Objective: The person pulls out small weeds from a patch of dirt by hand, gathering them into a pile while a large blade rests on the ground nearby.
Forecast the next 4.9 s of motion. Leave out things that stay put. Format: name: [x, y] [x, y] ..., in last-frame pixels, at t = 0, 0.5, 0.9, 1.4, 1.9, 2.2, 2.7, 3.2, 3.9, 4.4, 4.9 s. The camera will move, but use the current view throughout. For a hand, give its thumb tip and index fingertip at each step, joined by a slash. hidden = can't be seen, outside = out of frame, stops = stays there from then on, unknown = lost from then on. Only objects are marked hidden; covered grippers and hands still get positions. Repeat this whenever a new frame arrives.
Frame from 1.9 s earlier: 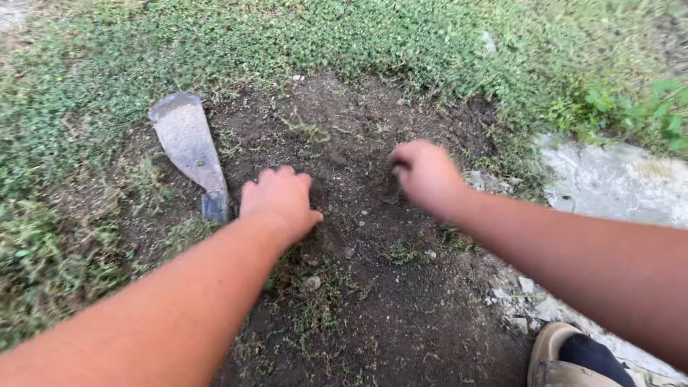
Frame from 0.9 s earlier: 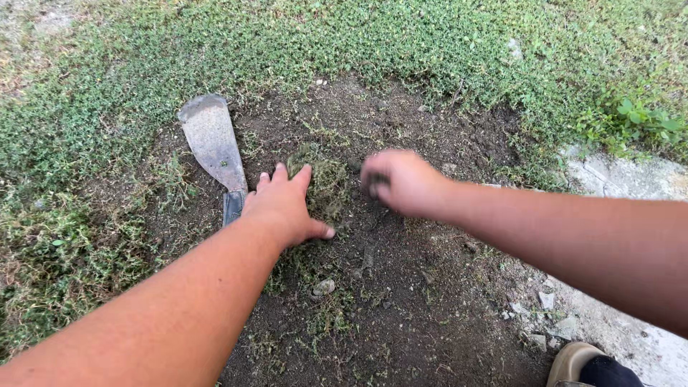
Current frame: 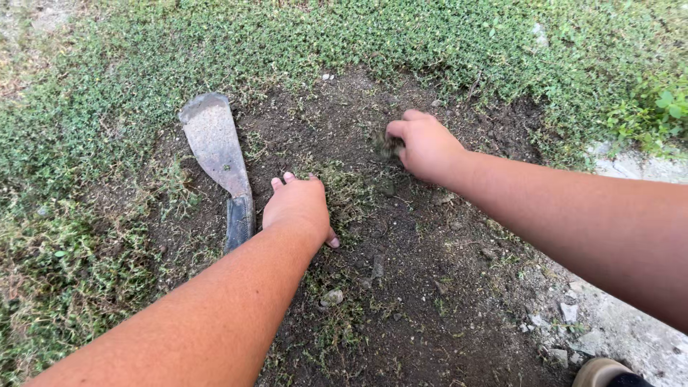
small bunch of pulled weeds: [340, 196] [340, 196] [340, 196] [340, 196] [340, 196] [340, 196] [340, 196] [340, 196] [328, 191] [302, 165] [91, 160]
tuft of weeds with roots: hidden hidden [558, 167] [561, 117] [557, 103] [525, 107] [509, 113] [509, 113] hidden hidden hidden
left hand: [335, 248]/[308, 176] [333, 246]/[306, 179] [332, 247]/[313, 190] [323, 245]/[309, 211] [327, 245]/[311, 209] [328, 245]/[313, 208] [327, 245]/[310, 210] [328, 243]/[312, 207] [304, 216]/[300, 200] [271, 183]/[275, 176] [71, 210]/outside
right hand: [396, 152]/[386, 136] [447, 166]/[444, 145] [553, 186]/[541, 158] [583, 107]/[574, 92] [584, 92]/[564, 86] [548, 137]/[545, 104] [560, 158]/[553, 148] [519, 168]/[534, 169] [321, 169]/[328, 146] [308, 166]/[305, 151] [116, 167]/[100, 151]

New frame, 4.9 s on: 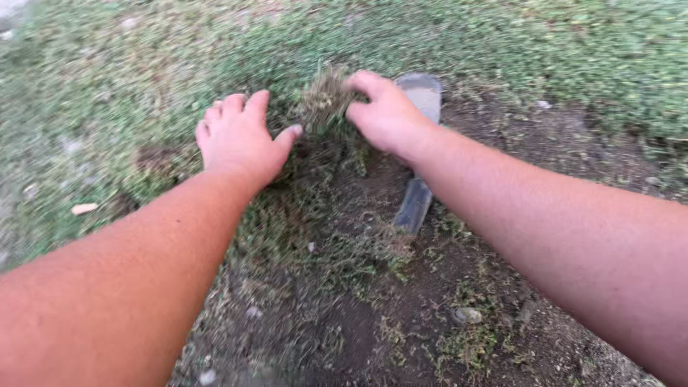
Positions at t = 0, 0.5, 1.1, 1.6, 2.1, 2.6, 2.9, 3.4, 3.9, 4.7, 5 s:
machete with black handle: [420, 145] [420, 145] [377, 181] [174, 207] [174, 207] [174, 207] [174, 207] [174, 207] [174, 207] [174, 207] [309, 192]
small bunch of pulled weeds: [325, 99] [284, 175] hidden hidden hidden hidden hidden hidden hidden hidden hidden
large heap of pulled weeds: [274, 204] [274, 204] [274, 204] [192, 210] [134, 216] [171, 229] [219, 240] [164, 309] outside hidden hidden
loose clump of green weeds: hidden hidden hidden hidden [32, 347] [32, 347] [32, 347] [32, 347] [32, 347] outside outside
left hand: [299, 132]/[261, 89] [259, 215]/[224, 163] [244, 213]/[224, 172] [151, 237]/[137, 184] [76, 251]/[29, 218] [111, 264]/[104, 229] [164, 273]/[171, 231] [80, 377]/[102, 293] outside [176, 250]/[188, 232] [218, 251]/[214, 182]
right hand: [344, 111]/[334, 94] [309, 205]/[297, 170] [380, 215]/[409, 205] [167, 226]/[197, 176] [80, 193]/[81, 122] [158, 212]/[138, 201] [226, 237]/[225, 203] [171, 364]/[129, 282] outside [222, 217]/[225, 172] [331, 208]/[371, 193]

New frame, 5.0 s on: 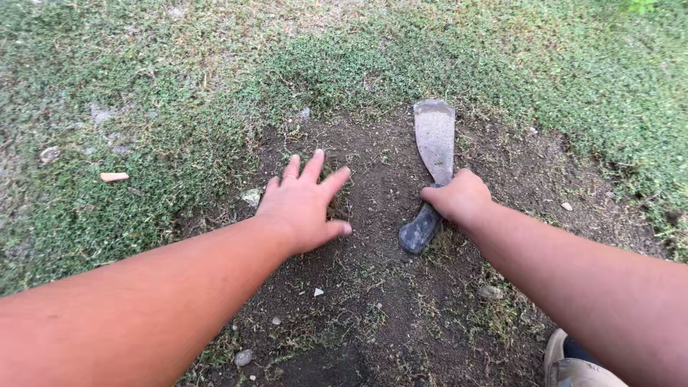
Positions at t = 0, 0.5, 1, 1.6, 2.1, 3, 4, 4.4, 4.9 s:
machete with black handle: [439, 172] [355, 55] [311, 18] [239, 12] stops
loose clump of green weeds: [328, 199] [214, 155] [188, 137] [37, 145] [65, 215] hidden hidden hidden hidden
handful of green weeds: hidden hidden hidden hidden hidden hidden hidden [183, 138] [158, 199]
left hand: [345, 218]/[345, 157] [229, 175]/[225, 155] [239, 166]/[249, 154] [55, 190]/[49, 164] [126, 277]/[52, 261] [119, 269]/[63, 263] [114, 271]/[70, 264] stops
right hand: [422, 195]/[455, 186] [367, 84]/[372, 52] [334, 48]/[335, 11] [236, 131]/[204, 103] [221, 89]/[218, 93] [193, 113]/[206, 118] [207, 189]/[178, 175] [176, 134]/[165, 117] [167, 191]/[150, 192]

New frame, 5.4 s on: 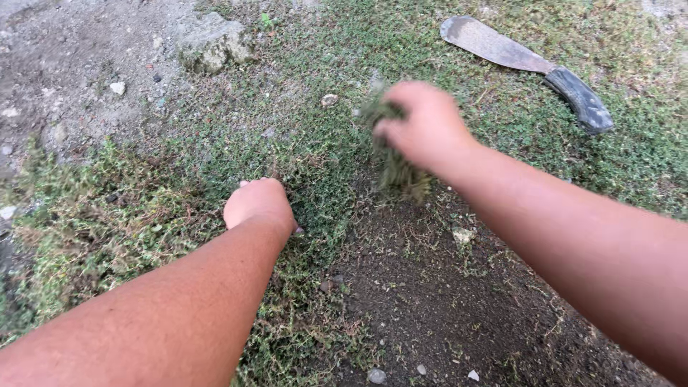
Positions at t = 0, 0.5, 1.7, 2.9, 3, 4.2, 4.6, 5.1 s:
handful of green weeds: [391, 145] [376, 150] [359, 195] hidden hidden hidden hidden hidden
clump of weeds with soil: hidden hidden hidden hidden hidden [319, 238] [313, 213] [317, 173]
left hand: [293, 229]/[268, 200] [294, 228]/[269, 197] [348, 235]/[336, 187] [269, 255]/[250, 196] [268, 255]/[250, 198] [266, 250]/[245, 209] stops
right hand: [378, 130]/[379, 111] [393, 147]/[375, 130] [391, 236]/[366, 196] [339, 157]/[328, 143] [335, 208]/[308, 171] [338, 229]/[322, 230] [322, 215]/[313, 202] [311, 168]/[302, 164]

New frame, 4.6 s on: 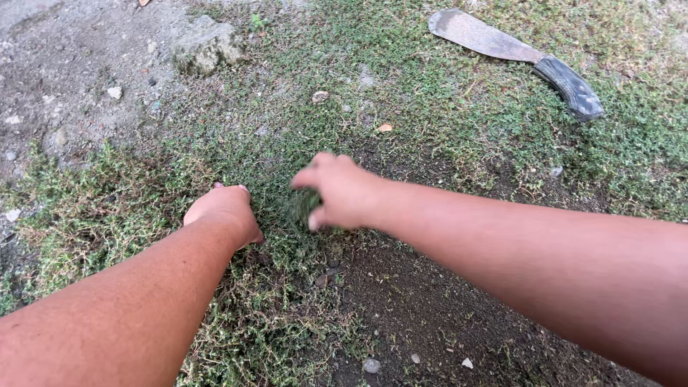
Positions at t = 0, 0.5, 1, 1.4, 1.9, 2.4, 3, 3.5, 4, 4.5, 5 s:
clump of weeds with soil: [306, 204] [311, 166] [325, 242] [341, 157] [339, 171] [353, 169] [398, 129] [360, 212] [398, 152] [426, 136] [399, 199]
left hand: [261, 240]/[241, 200] [260, 242]/[243, 204] [260, 239]/[244, 205] [256, 240]/[240, 207] [260, 242]/[243, 206] [259, 240]/[239, 205] [252, 236]/[234, 213] [256, 239]/[239, 213] [252, 238]/[235, 214] stops
right hand: [315, 207]/[307, 194] [305, 160]/[296, 156] [355, 231]/[324, 230] [324, 141]/[328, 142] [352, 165]/[334, 162] [368, 241]/[334, 199] [399, 97]/[384, 90] [374, 203]/[344, 202] [380, 210]/[372, 164] [418, 105]/[408, 99] [413, 244]/[394, 225]

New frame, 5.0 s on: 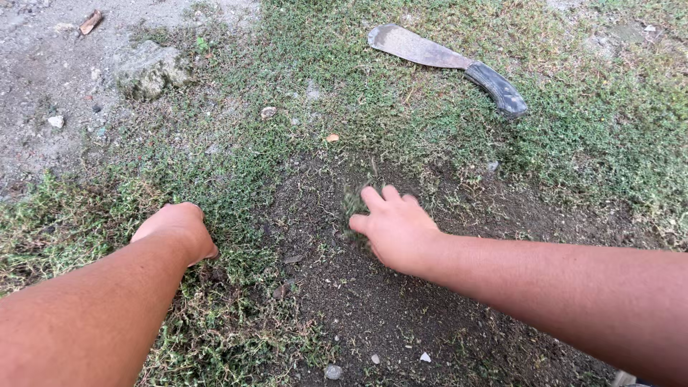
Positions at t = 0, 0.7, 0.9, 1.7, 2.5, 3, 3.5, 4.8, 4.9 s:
left hand: [215, 254]/[195, 234] [207, 251]/[199, 232] [207, 251]/[200, 232] [203, 249]/[199, 234] [273, 178]/[252, 162] [258, 245]/[221, 175] stops
right hand: [374, 245]/[356, 227] [388, 177]/[364, 150] [389, 139]/[380, 136] [375, 110]/[370, 101] [396, 177]/[388, 134] [421, 95]/[415, 91] [424, 160]/[409, 149] [440, 111]/[436, 113] [435, 89]/[431, 85]

